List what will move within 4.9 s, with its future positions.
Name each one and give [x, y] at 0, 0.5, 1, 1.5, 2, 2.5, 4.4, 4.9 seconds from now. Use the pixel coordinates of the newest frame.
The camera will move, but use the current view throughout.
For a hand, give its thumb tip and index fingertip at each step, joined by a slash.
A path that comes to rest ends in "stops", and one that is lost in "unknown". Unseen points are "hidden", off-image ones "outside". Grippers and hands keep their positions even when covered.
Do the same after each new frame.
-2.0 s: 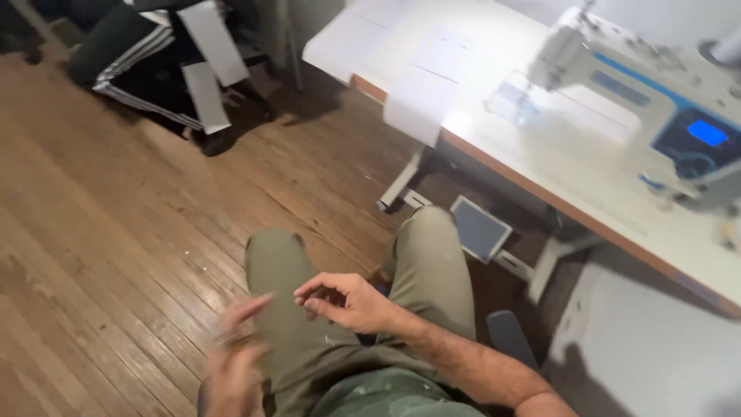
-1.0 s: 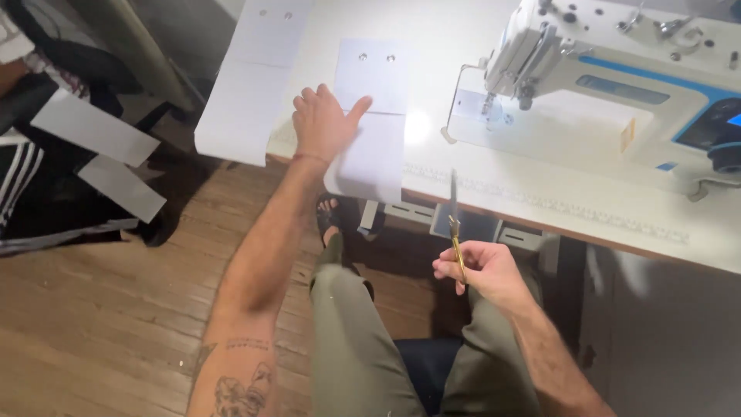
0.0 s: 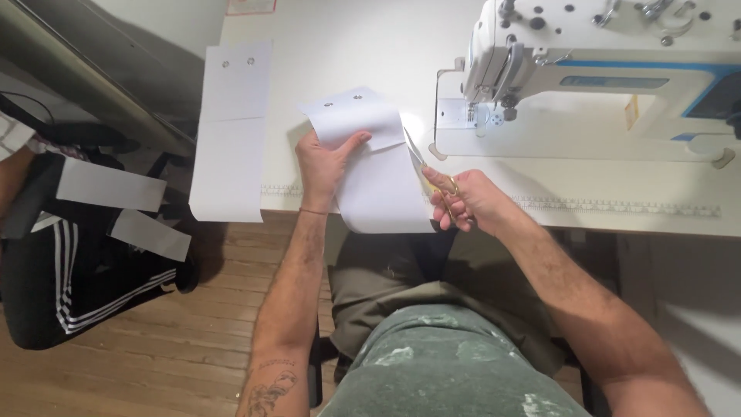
gold-handled scissors: [426, 168] [418, 162] [418, 164] [440, 173] [527, 148] [447, 136] [451, 151] [384, 260]
white fabric panel with two eyelets: [370, 153] [370, 147] [368, 145] [363, 153] [412, 205] [353, 231] hidden hidden
left hand: [375, 129]/[354, 126] [376, 134]/[357, 128] [375, 133]/[356, 127] [353, 134]/[342, 130] [406, 248]/[400, 212] [315, 220]/[311, 201] unknown
right hand: [424, 170]/[436, 204] [418, 170]/[430, 200] [415, 174]/[429, 202] [434, 191]/[443, 211] [464, 189]/[483, 179] [397, 161]/[418, 153] [429, 228]/[458, 176] [391, 350]/[397, 302]

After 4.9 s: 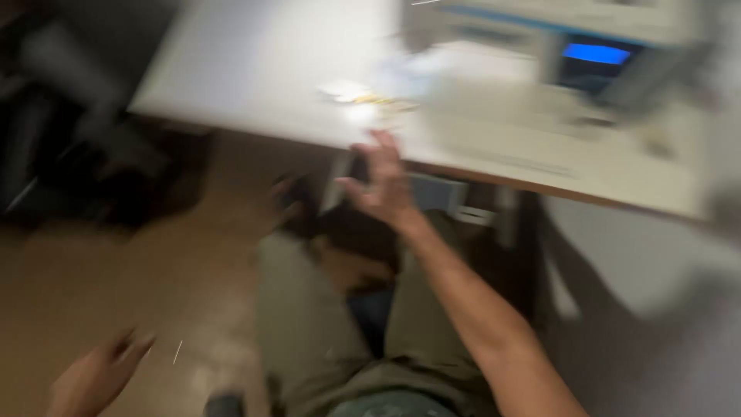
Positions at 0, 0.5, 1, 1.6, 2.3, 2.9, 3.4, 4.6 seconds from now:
white fabric panel with two eyelets: hidden outside outside outside outside outside outside [463, 214]
plain white fabric piece: hidden outside outside outside outside outside outside [401, 222]
left hand: [149, 332]/[135, 313] outside outside outside outside outside outside [425, 181]/[450, 165]
right hand: [340, 180]/[360, 146] [286, 409]/[261, 398] outside outside outside outside outside [517, 220]/[513, 193]

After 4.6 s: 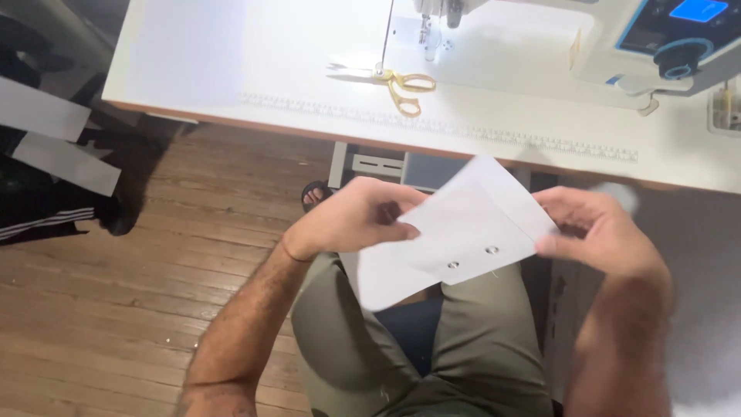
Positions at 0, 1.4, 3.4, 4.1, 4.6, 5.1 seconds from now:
white fabric panel with two eyelets: [463, 237] [497, 286] [383, 80] [370, 62] [376, 55] [371, 53]
plain white fabric piece: [399, 272] [433, 246] hidden hidden hidden hidden
left hand: [418, 236]/[443, 210] [405, 98]/[379, 53] [352, 48]/outside unknown
right hand: [531, 246]/[518, 210] [575, 275]/[546, 266] [429, 129]/[419, 105] [396, 99]/[396, 79] [424, 137]/[430, 123] [418, 147]/[427, 133]

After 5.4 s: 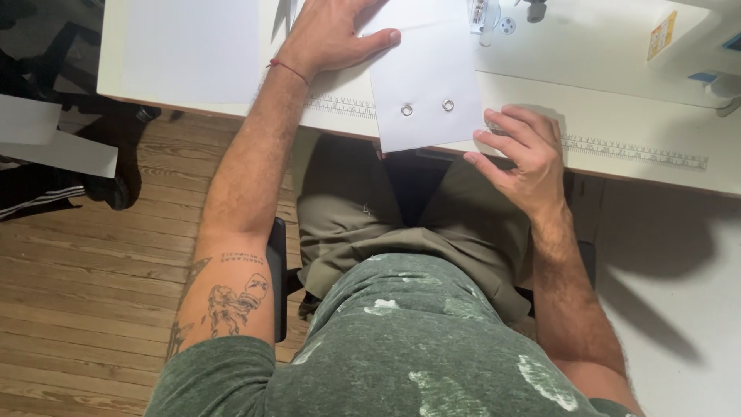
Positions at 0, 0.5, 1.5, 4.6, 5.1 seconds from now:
white fabric panel with two eyelets: [424, 44] [423, 38] [431, 29] hidden hidden
right hand: [466, 149]/[479, 137] [468, 145]/[477, 137] [449, 158]/[473, 136] [441, 155]/[467, 125] [442, 155]/[469, 125]

